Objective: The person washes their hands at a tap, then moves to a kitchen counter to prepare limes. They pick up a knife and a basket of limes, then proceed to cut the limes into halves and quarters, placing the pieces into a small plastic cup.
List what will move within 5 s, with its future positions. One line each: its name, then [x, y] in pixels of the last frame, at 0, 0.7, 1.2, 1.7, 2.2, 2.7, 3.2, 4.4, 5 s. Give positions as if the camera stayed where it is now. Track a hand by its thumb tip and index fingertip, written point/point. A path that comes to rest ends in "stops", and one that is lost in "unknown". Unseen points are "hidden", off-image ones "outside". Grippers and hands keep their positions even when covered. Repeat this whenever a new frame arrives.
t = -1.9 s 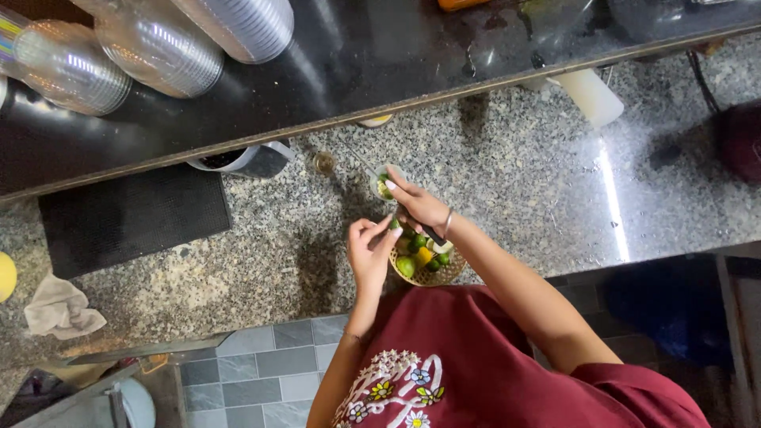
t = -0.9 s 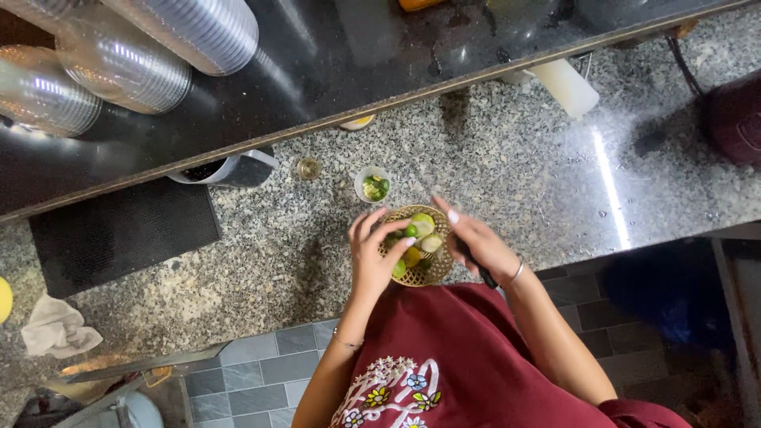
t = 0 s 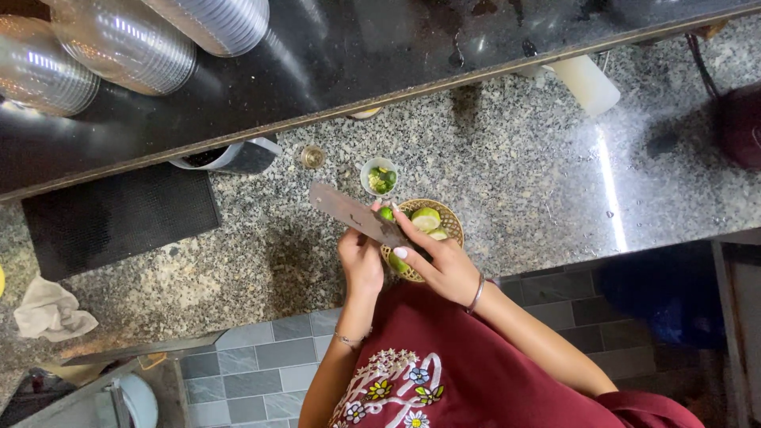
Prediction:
large knife with black handle: [369, 222] [358, 198] [360, 186] [458, 173] [395, 243] [376, 278] [360, 260] [384, 186] [466, 195]
small green lime: hidden hidden hidden hidden hidden [379, 253] [379, 248] [393, 231] hidden
left hand: [382, 225]/[379, 208] [369, 219]/[368, 206] [398, 240]/[389, 221] [430, 263]/[425, 247] [393, 249]/[384, 223] [375, 260]/[369, 243] [369, 247]/[363, 241] [396, 241]/[386, 224] [420, 250]/[405, 234]
right hand: [401, 251]/[398, 206] [386, 224]/[381, 189] [383, 174]/[381, 178] [465, 180]/[449, 185] [432, 267]/[411, 233] [416, 297]/[396, 251] [404, 285]/[392, 231] [380, 180]/[373, 160] [473, 196]/[452, 185]

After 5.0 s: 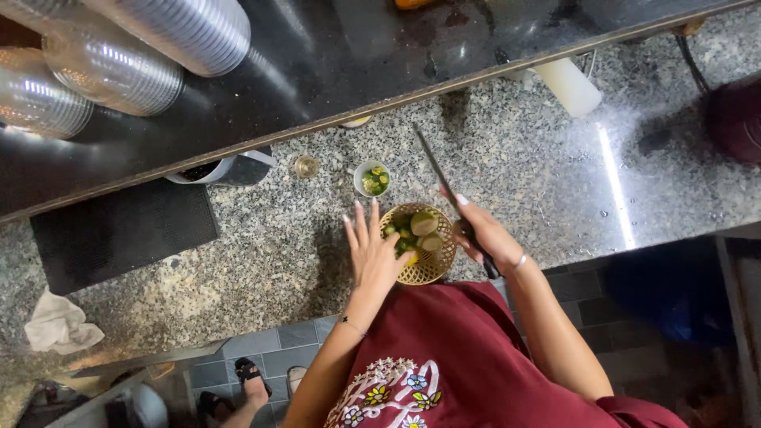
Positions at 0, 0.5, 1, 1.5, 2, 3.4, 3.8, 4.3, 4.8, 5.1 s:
large knife with black handle: [453, 199] [472, 205] [438, 237] [476, 278] [479, 239] [431, 237] [469, 219] [461, 225] [474, 223] [457, 236]
large yellow-green cut lime: [423, 224] [423, 224] [423, 224] [423, 224] [423, 224] [423, 224] [423, 224] [423, 224] [422, 242] [403, 253]
left hand: [413, 254]/[397, 238] [413, 249]/[398, 233] [401, 254]/[388, 228] [401, 281]/[386, 253] [400, 258]/[391, 249] [390, 239]/[395, 228] [410, 257]/[403, 224] [414, 260]/[399, 230] [433, 260]/[414, 225] [396, 258]/[396, 218]
right hand: [459, 199]/[439, 189] [480, 204]/[459, 194] [459, 253]/[447, 229] [496, 284]/[479, 269] [504, 259]/[489, 235] [464, 263]/[450, 232] [488, 241]/[474, 216] [480, 248]/[470, 223] [493, 246]/[481, 222] [466, 262]/[457, 227]

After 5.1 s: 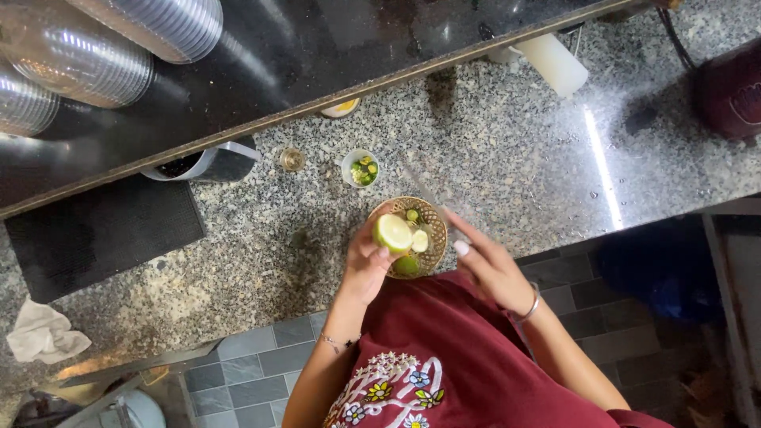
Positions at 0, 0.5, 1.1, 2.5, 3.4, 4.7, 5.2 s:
large knife with black handle: [449, 222] [393, 262] [380, 248] [356, 251] [347, 252] [153, 235] [154, 238]
large yellow-green cut lime: [392, 233] [381, 234] [337, 254] [361, 244] [281, 264] [137, 229] [153, 226]
left hand: [389, 248]/[386, 208] [385, 253]/[362, 212] [347, 259]/[328, 238] [338, 264]/[318, 247] [266, 250]/[280, 244] [138, 228]/[134, 214] [155, 229]/[150, 221]
right hand: [459, 248]/[449, 214] [429, 291]/[417, 239] [400, 283]/[400, 262] [377, 286]/[367, 256] [368, 279]/[359, 245] [177, 267]/[161, 234] [178, 263]/[152, 235]

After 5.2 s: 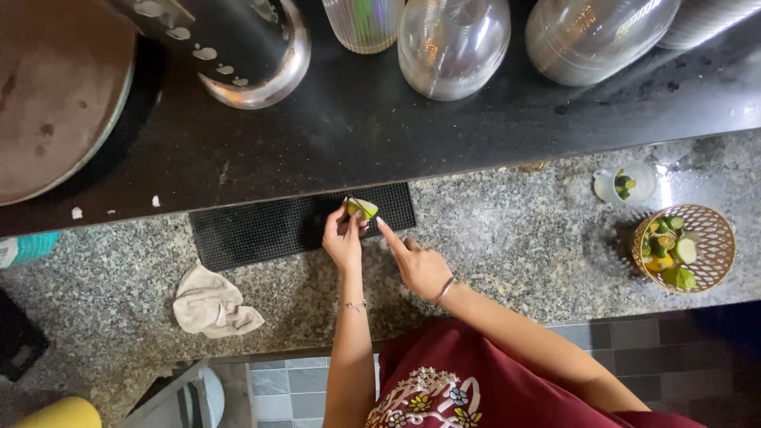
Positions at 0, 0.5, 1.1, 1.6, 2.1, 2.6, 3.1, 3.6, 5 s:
large knife with black handle: [380, 225] [377, 220] [371, 219] [378, 217] [381, 214] [395, 218] [384, 221] [390, 218] [380, 215]
left hand: [355, 212]/[347, 202] [357, 208]/[349, 199] [360, 208]/[350, 195] [362, 207]/[351, 195] [364, 206]/[353, 195] [357, 205]/[349, 193] [362, 205]/[351, 194] [367, 202]/[358, 190] [363, 199]/[355, 190]
right hand: [398, 255]/[387, 221] [399, 257]/[381, 220] [389, 246]/[370, 204] [398, 253]/[380, 208] [407, 259]/[391, 216] [404, 254]/[406, 217] [401, 251]/[388, 218] [398, 246]/[395, 211] [397, 246]/[380, 196]

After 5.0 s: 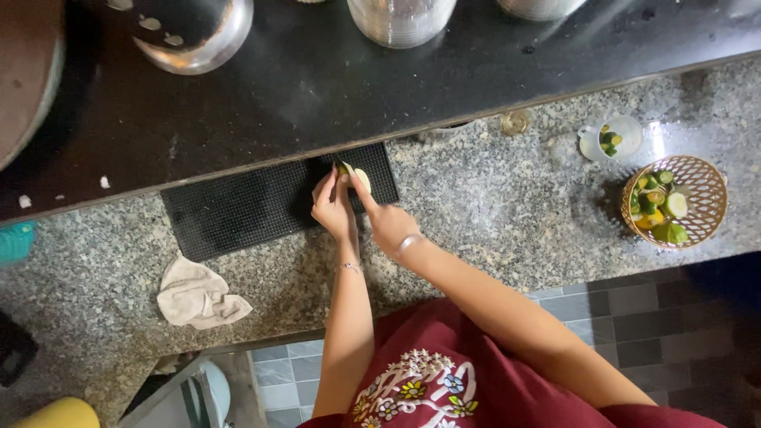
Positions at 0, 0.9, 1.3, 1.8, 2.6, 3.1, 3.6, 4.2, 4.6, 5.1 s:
large knife with black handle: [359, 190] [362, 193] [353, 183] [371, 201] [477, 218] [528, 241] [561, 280] [628, 269] [678, 259] outside
large yellow-green cut lime: [344, 174] [345, 179] [341, 171] [347, 170] [384, 158] [389, 168] [407, 159] [407, 159] [413, 172] [610, 195]
thin pale lime slice: [363, 181] [363, 181] [363, 181] [363, 181] [391, 178] [393, 181] [385, 167] [376, 150] [451, 159] [555, 171]
left hand: [341, 176]/[333, 167] [341, 183]/[332, 172] [341, 181]/[331, 171] [347, 181]/[336, 172] [398, 191]/[384, 139] [395, 189]/[391, 163] [400, 180]/[398, 168] [390, 161]/[381, 142] [428, 184]/[404, 160] [636, 215]/[623, 183]
right hand: [379, 221]/[358, 171] [383, 234]/[368, 185] [372, 216]/[357, 175] [383, 225]/[389, 204] [490, 262]/[493, 257] [531, 289]/[535, 285] [558, 328]/[559, 319] [616, 319]/[613, 313] [655, 301]/[645, 298] [709, 247]/[707, 244]

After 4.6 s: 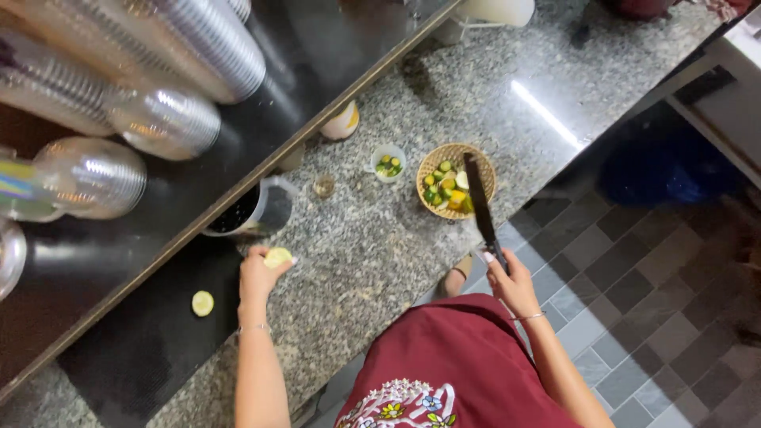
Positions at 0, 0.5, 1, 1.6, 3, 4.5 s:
large knife with black handle: [484, 215] [519, 150] [519, 161] [500, 164] [496, 149] outside
round wicker basket of limes: [455, 181] [455, 181] [455, 181] [455, 181] [435, 193] [296, 32]
large yellow-green cut lime: [277, 257] [405, 198] [461, 162] [461, 162] [444, 177] [285, 11]
round lime slice: [202, 303] [202, 303] [202, 303] [201, 301] [426, 214] [327, 53]
thin pale lime slice: [292, 233] [366, 201] [448, 166] [448, 166] [455, 181] [271, 16]
left hand: [292, 260]/[264, 252] [424, 203]/[402, 187] [344, 204]/[334, 200] [218, 288]/[190, 290] [409, 203]/[397, 165] [408, 242]/[396, 228]
right hand: [488, 257]/[486, 257] [504, 193]/[506, 191] [502, 201]/[506, 199] [488, 203]/[491, 202] [516, 188]/[519, 165] [511, 9]/outside

